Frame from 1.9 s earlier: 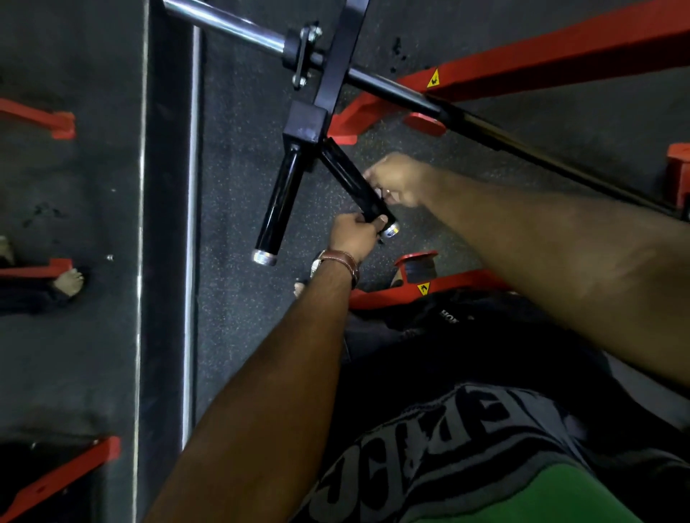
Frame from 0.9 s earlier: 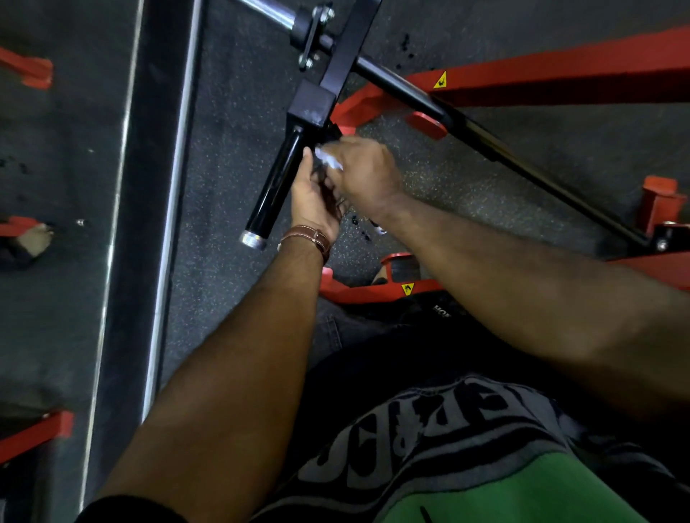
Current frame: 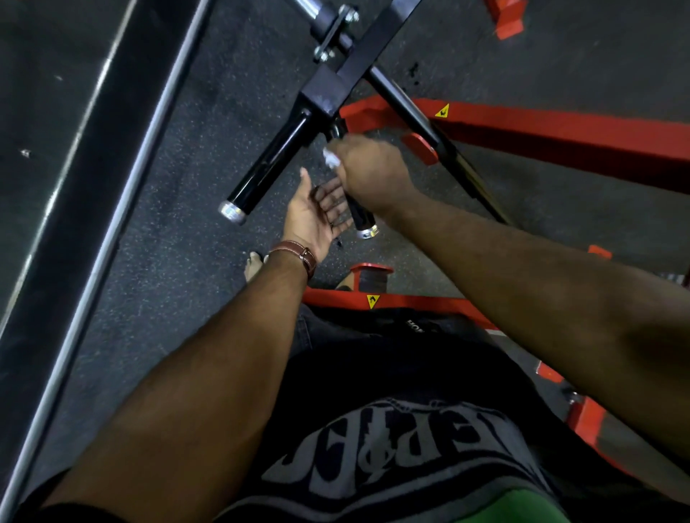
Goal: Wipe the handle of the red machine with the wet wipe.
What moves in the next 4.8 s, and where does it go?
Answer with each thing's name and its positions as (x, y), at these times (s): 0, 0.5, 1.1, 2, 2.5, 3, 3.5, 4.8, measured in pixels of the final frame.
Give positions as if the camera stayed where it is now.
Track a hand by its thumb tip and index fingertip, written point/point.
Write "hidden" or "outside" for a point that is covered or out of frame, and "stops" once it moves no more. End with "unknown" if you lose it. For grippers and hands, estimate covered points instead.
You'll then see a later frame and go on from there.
white wet wipe: (331, 159) (350, 176) (368, 171) (365, 166) (347, 171) (347, 205) (356, 212) (370, 179)
left hand: (304, 171)/(346, 184) (312, 180)/(350, 196) (360, 218)/(361, 215) (365, 231)/(362, 226) (360, 241)/(364, 231) (352, 248)/(361, 236) (343, 252)/(361, 234) (352, 182)/(352, 186)
right hand: (338, 160)/(334, 154) (364, 180)/(358, 181) (359, 171)/(359, 173) (361, 173)/(355, 175) (345, 186)/(346, 182) (344, 216)/(343, 204) (354, 210)/(351, 204) (363, 192)/(362, 189)

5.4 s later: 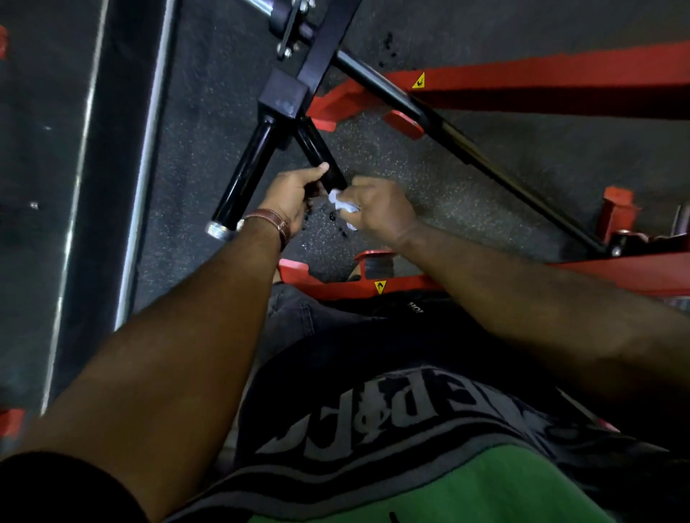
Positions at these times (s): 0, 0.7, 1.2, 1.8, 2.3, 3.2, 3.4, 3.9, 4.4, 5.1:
white wet wipe: (343, 204) (345, 183) (346, 166) (355, 186) (326, 172) (379, 212) (368, 218) (363, 225) (366, 202) (405, 244)
left hand: (330, 169)/(329, 179) (317, 154)/(332, 174) (336, 151)/(330, 181) (337, 160)/(328, 172) (315, 144)/(329, 171) (343, 188)/(334, 195) (345, 193)/(338, 194) (346, 193)/(340, 197) (334, 184)/(338, 196) (403, 233)/(399, 231)
right hand: (342, 208)/(340, 198) (321, 189)/(318, 177) (352, 172)/(340, 170) (356, 194)/(344, 190) (329, 179)/(322, 175) (379, 217)/(378, 212) (364, 215)/(356, 215) (369, 224)/(356, 217) (364, 206)/(357, 211) (409, 251)/(418, 240)

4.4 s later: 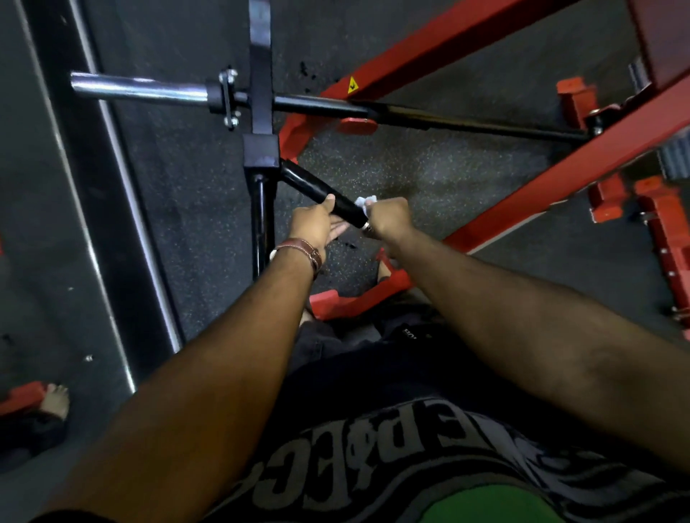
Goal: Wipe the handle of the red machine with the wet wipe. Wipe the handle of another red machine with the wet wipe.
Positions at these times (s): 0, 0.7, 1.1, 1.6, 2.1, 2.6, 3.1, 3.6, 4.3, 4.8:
white wet wipe: (365, 203) (425, 212) outside outside outside outside outside outside outside outside
left hand: (333, 202)/(340, 210) (419, 204)/(415, 204) outside outside outside outside outside outside outside outside
right hand: (366, 207)/(361, 214) (430, 216)/(433, 203) outside outside outside outside outside outside outside outside

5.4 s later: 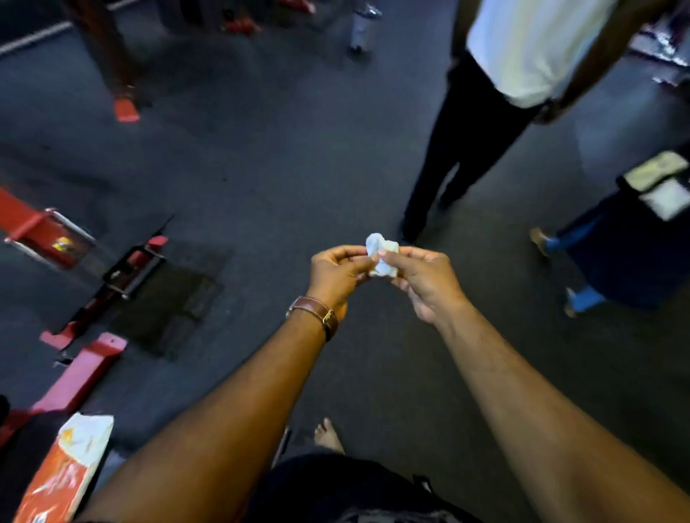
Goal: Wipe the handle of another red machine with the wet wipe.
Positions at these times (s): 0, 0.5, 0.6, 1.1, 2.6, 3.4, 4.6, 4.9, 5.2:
white wet wipe: (381, 254) (270, 93) (249, 64) (104, 4) outside outside outside outside outside
left hand: (376, 263)/(373, 256) (264, 95)/(264, 91) (246, 71)/(245, 64) (95, 1)/outside outside outside outside outside outside
right hand: (377, 255)/(379, 254) (272, 90)/(268, 86) (257, 66)/(250, 58) outside/(99, 1) outside outside outside outside outside

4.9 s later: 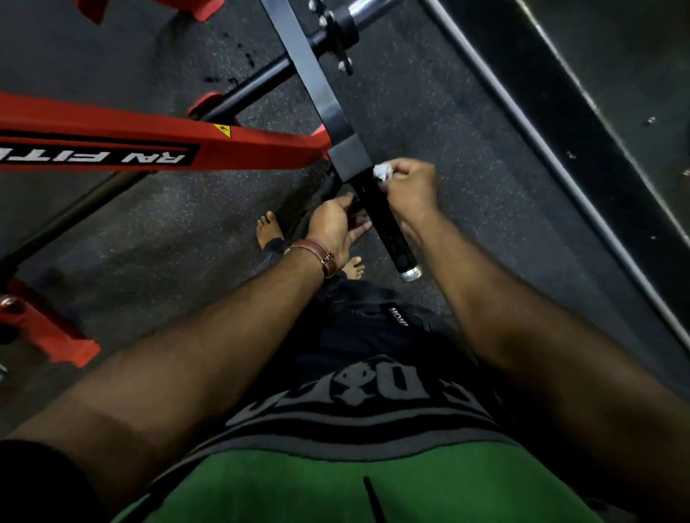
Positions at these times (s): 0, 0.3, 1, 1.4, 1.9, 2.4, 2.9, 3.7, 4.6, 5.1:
white wet wipe: (383, 171) (365, 186) (368, 195) (364, 190) (374, 211) (392, 239) (388, 184) (357, 207) (379, 260) (373, 239)
left hand: (350, 201)/(366, 198) (356, 200)/(368, 202) (359, 203)/(377, 205) (353, 199)/(373, 196) (345, 193)/(366, 196) (351, 198)/(376, 206) (362, 200)/(382, 206) (355, 194)/(371, 210) (366, 202)/(370, 220) (369, 212)/(367, 229)
right hand: (376, 188)/(370, 183) (367, 194)/(353, 191) (375, 187)/(364, 187) (365, 189)/(370, 191) (387, 205)/(379, 202) (400, 228)/(392, 225) (379, 195)/(378, 186) (365, 214)/(367, 213) (380, 250)/(377, 250) (370, 242)/(375, 238)

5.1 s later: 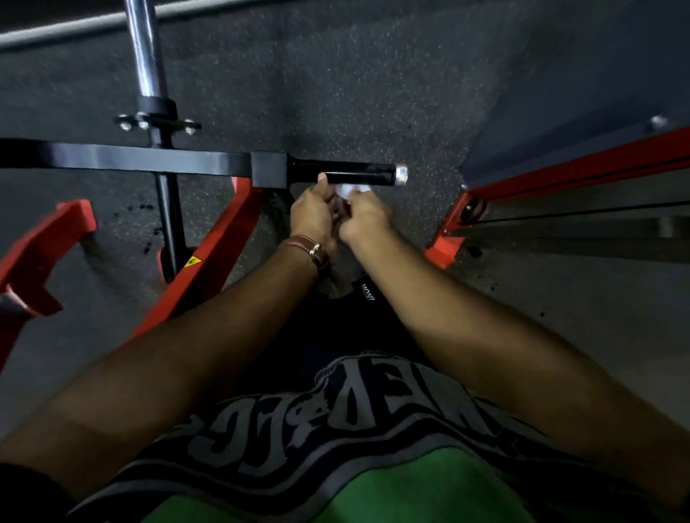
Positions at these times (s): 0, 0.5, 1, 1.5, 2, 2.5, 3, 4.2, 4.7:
white wet wipe: (351, 191) (333, 162) (389, 158) (391, 162) (398, 192) (360, 191) (355, 160) (390, 155) (337, 160)
left hand: (326, 180)/(339, 190) (320, 165)/(347, 174) (316, 164)/(343, 176) (315, 166)/(348, 178) (337, 164)/(357, 179) (340, 173)/(352, 184) (349, 170)/(360, 177) (342, 160)/(359, 175) (316, 162)/(349, 175)
right hand: (353, 195)/(352, 189) (348, 166)/(342, 169) (402, 161)/(402, 159) (396, 163)/(392, 166) (402, 186)/(398, 180) (374, 200)/(369, 187) (354, 175)/(356, 176) (397, 163)/(389, 154) (366, 174)/(358, 164)

